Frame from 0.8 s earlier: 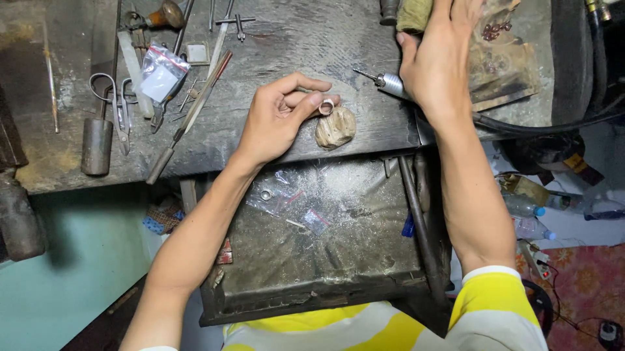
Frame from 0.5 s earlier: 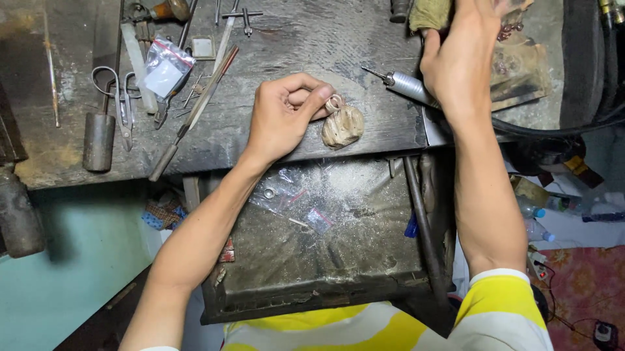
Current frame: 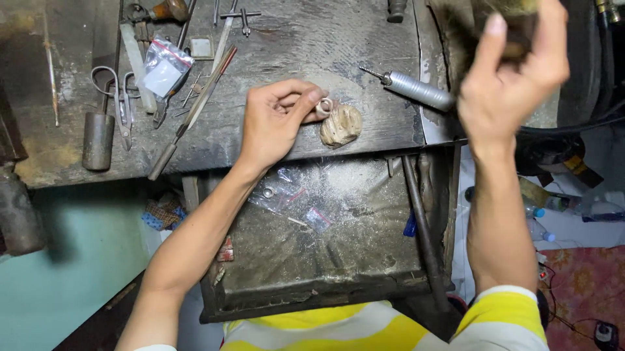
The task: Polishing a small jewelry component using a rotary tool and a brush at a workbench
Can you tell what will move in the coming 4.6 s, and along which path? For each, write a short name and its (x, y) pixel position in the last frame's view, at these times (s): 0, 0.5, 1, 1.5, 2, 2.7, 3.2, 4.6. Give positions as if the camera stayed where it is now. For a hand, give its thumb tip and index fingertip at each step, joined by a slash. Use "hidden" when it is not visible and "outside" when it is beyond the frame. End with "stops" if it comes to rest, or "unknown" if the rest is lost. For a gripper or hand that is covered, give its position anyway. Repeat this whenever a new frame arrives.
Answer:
small silver ring: (325, 106) (300, 179) (296, 190) (295, 197) (301, 203) (308, 206) (308, 206) (304, 199)
yellow-handled flat brush: (510, 23) (404, 181) (336, 187) (409, 123) (458, 37) (373, 97) (392, 133) (403, 146)
silver rotary tool handpiece with black cable: (420, 92) (420, 92) (420, 92) (420, 92) (425, 68) (405, 42) stops
left hand: (321, 95)/(324, 94) (302, 185)/(297, 158) (297, 194)/(294, 174) (298, 201)/(299, 190) (303, 206)/(306, 196) (309, 209)/(313, 201) (310, 209)/(314, 203) (302, 204)/(301, 185)
right hand: (504, 15)/outside (410, 190)/(423, 185) (362, 199)/(352, 189) (419, 136)/(429, 118) (460, 46)/(479, 40) (413, 105)/(361, 94) (427, 133)/(381, 132) (416, 161)/(386, 141)

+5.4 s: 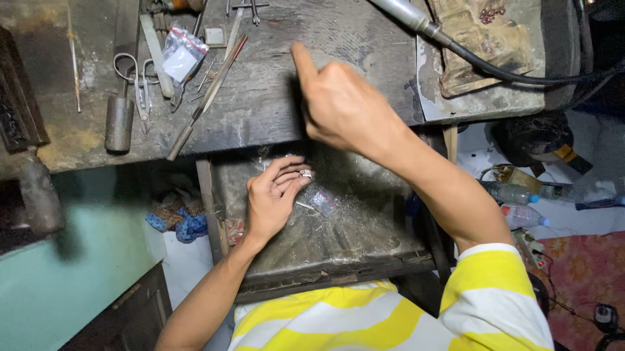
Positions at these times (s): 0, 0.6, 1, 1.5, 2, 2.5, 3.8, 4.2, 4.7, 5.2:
small silver ring: (307, 174) (304, 173) (302, 173) (295, 167) (292, 175) hidden (296, 163) (312, 188) (303, 160) (299, 120)
yellow-handled flat brush: hidden hidden (296, 157) (290, 118) (320, 170) (340, 168) (361, 170) (345, 168) outside outside
left hand: (307, 180)/(302, 161) (304, 179)/(302, 163) (305, 178)/(301, 163) (296, 173)/(287, 153) (292, 177)/(289, 157) (308, 176)/(305, 155) (298, 164)/(291, 163) (320, 193)/(306, 191) (310, 171)/(303, 153) (296, 128)/(294, 105)
right hand: (325, 104)/(299, 45) (350, 159)/(294, 121) (327, 149)/(319, 157) (314, 132)/(313, 130) (349, 175)/(336, 162) (358, 176)/(357, 166) (377, 182)/(380, 163) (359, 174)/(362, 159) outside (398, 27)/(417, 3)

